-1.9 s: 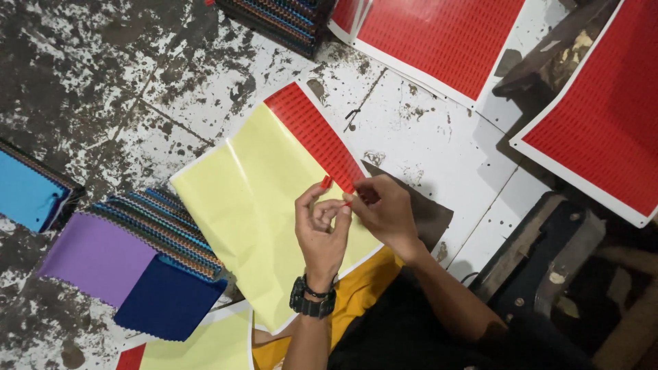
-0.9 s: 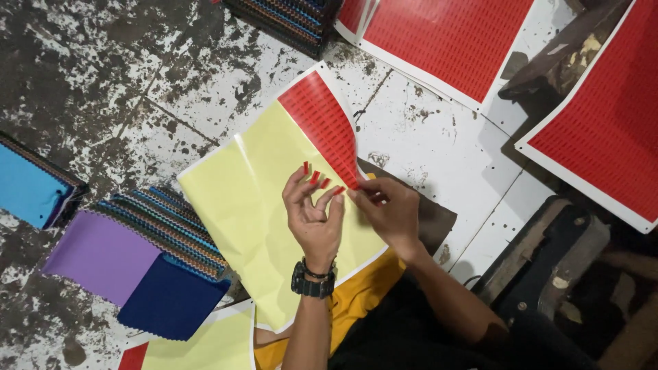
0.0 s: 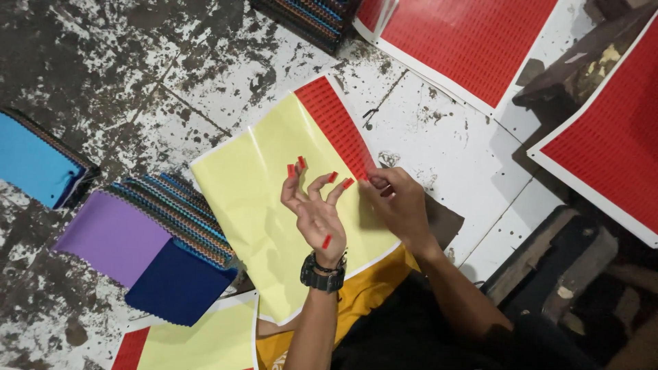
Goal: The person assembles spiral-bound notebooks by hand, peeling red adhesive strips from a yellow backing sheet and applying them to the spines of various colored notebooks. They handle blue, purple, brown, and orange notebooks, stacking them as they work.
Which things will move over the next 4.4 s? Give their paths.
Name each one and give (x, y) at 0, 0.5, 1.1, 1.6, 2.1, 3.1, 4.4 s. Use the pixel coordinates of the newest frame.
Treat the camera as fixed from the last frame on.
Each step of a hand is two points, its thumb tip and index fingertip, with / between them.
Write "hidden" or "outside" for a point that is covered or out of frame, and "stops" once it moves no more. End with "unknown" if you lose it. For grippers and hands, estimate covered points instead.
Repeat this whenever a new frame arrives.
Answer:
open multicolored swatch book: (151, 249) (151, 249) (151, 249) (151, 249) (151, 249) (151, 249) (166, 259)
small red label: (291, 171) (290, 169) (291, 173) (279, 174) (208, 309) (140, 341) (90, 225)
small red label: (333, 177) (333, 174) (333, 179) (324, 174) (171, 307) hidden hidden
small red label: (327, 242) (323, 238) (324, 242) (313, 238) outside hidden hidden
small red label: hidden hidden (332, 252) (322, 250) outside hidden hidden
left hand: (299, 205)/(293, 176) (293, 203)/(292, 176) (295, 206)/(293, 179) (284, 205)/(285, 181) (165, 355)/(215, 306) outside/(139, 344) (93, 265)/(77, 249)
right hand: (361, 187)/(370, 174) (342, 238)/(349, 229) (357, 188)/(367, 174) (348, 232)/(356, 223) (275, 265)/(273, 258) (165, 324)/(167, 320) (105, 226)/(77, 225)

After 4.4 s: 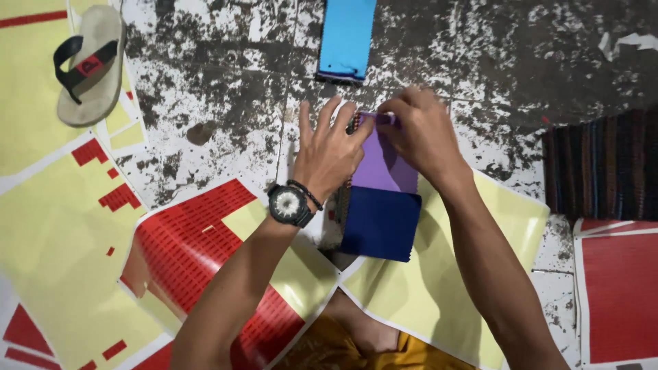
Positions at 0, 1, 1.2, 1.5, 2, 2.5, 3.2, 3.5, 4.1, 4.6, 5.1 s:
small red label: hidden (366, 132) (368, 131) (372, 122) (369, 119) hidden hidden hidden hidden hidden hidden
left hand: (355, 138)/(369, 122) (352, 139)/(367, 112) (352, 141)/(370, 113) (350, 135)/(367, 111) (348, 124)/(368, 123) (354, 126)/(368, 125) (350, 133)/(371, 107) (350, 129)/(371, 107) (353, 122)/(363, 126) (346, 127)/(366, 122) (356, 127)/(364, 98)
right hand: (384, 128)/(381, 111) (382, 136)/(379, 130) (380, 138)/(378, 134) (381, 131)/(380, 129) (378, 129)/(377, 129) (385, 117)/(388, 122) (381, 140)/(379, 134) (381, 134)/(381, 130) (375, 131)/(375, 131) (382, 120)/(387, 123) (384, 145)/(381, 139)

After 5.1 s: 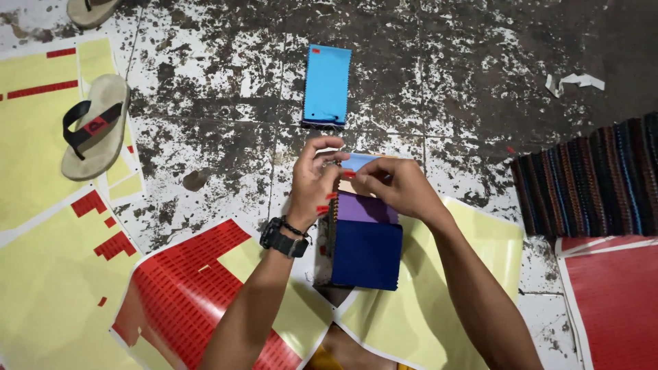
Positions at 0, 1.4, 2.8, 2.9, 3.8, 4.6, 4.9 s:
small red label: (331, 195) hidden hidden hidden (347, 187) (350, 162) (351, 160)
left hand: (336, 166)/(341, 141) (322, 164)/(337, 154) (330, 160)/(344, 160) (329, 157)/(345, 160) (350, 138)/(359, 136) (333, 158)/(345, 162) (332, 158)/(346, 161)
right hand: (362, 180)/(359, 175) (366, 172)/(367, 173) (354, 176)/(356, 173) (367, 170)/(369, 156) (354, 192)/(349, 189) (355, 167)/(355, 166) (365, 164)/(364, 147)

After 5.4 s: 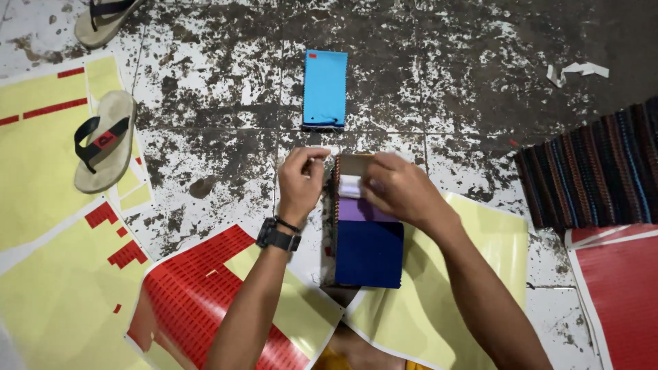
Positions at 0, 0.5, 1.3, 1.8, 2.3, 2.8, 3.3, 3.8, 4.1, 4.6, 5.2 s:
open multicolored swatch book: (368, 220) (370, 221) (370, 221) (368, 221) (369, 222) (369, 221) (370, 221) (363, 220) (354, 217) stops
small red label: hidden (343, 192) (349, 161) hidden hidden hidden hidden hidden hidden hidden hidden
left hand: (316, 159)/(330, 153) (341, 141)/(356, 138) (330, 164)/(345, 164) (329, 163)/(348, 163) (338, 172)/(350, 173) (337, 156)/(335, 185) (341, 163)/(349, 178) (357, 176)/(349, 175) (465, 302)/(485, 285) (513, 313)/(521, 289) (500, 332)/(503, 320)
right hand: (367, 187)/(370, 184) (351, 197)/(349, 194) (356, 168)/(356, 167) (365, 163)/(361, 161) (367, 194)/(369, 194) (366, 188)/(367, 174) (393, 246)/(378, 232) (374, 287)/(375, 259) (529, 314)/(541, 303) (530, 343)/(542, 334) (505, 330)/(515, 332)

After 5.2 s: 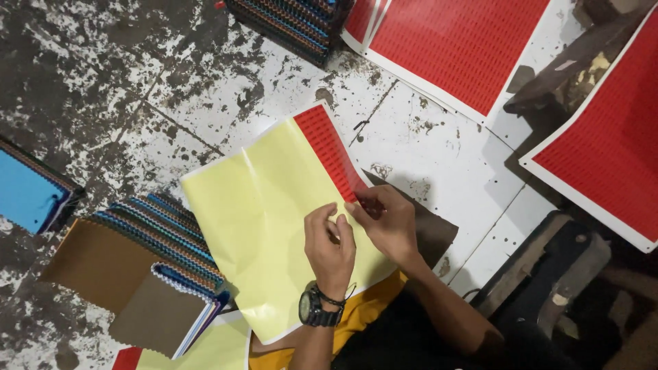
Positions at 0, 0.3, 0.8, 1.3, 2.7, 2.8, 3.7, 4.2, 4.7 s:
small red label: hidden hidden (349, 212) hidden (325, 202) (325, 203) (282, 167) (260, 173) (268, 183)
small red label: hidden hidden hidden hidden (309, 179) (310, 179) (301, 174) (272, 177) (270, 177)
left hand: (339, 217)/(334, 207) (340, 221)/(336, 208) (345, 215)/(344, 212) (339, 213)/(324, 186) (328, 209)/(306, 181) (330, 209)/(307, 182) (326, 196)/(297, 177) (287, 204)/(271, 175) (276, 215)/(268, 184)
right hand: (348, 205)/(358, 194) (345, 210)/(353, 205) (357, 205)/(363, 188) (343, 205)/(348, 202) (342, 194)/(347, 185) (342, 191)/(348, 186) (332, 183)/(339, 173) (333, 202)/(339, 193) (337, 179)/(347, 169)

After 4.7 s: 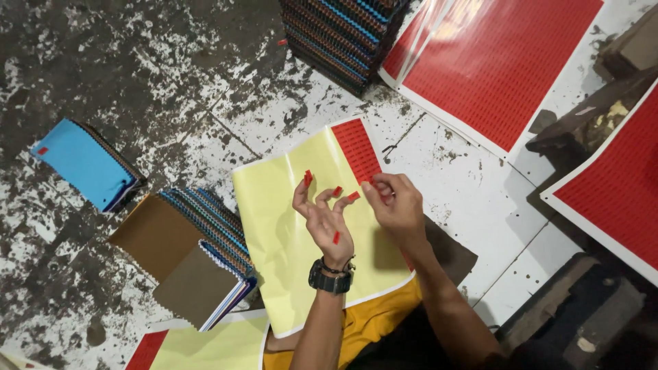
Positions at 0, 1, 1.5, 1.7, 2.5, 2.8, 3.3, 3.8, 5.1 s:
open multicolored swatch book: (186, 256) (186, 256) (186, 256) (186, 256) (186, 256) (186, 256) (186, 256) (204, 251) (209, 246)
small red label: (306, 180) (306, 182) (306, 185) (296, 181) (173, 359) (158, 362) (161, 279) (128, 236) hidden
small red label: (354, 196) (350, 195) (352, 195) (343, 185) hidden hidden hidden hidden hidden
small red label: (336, 237) (336, 238) (336, 240) (322, 231) hidden hidden hidden hidden hidden
small red label: hidden (344, 243) (343, 246) (330, 237) hidden hidden hidden hidden hidden
left hand: (310, 206)/(305, 181) (307, 207)/(304, 185) (308, 211)/(304, 186) (292, 206)/(294, 184) outside/(173, 367) outside/(162, 357) (87, 352)/(113, 299) (120, 268)/(124, 258) (125, 265)/(98, 251)
right hand: (365, 187)/(374, 180) (359, 215)/(373, 192) (362, 183)/(364, 177) (359, 206)/(367, 202) (200, 344)/(194, 339) (181, 350)/(174, 344) (169, 277)/(170, 275) (139, 234)/(141, 231) (144, 233)/(152, 230)

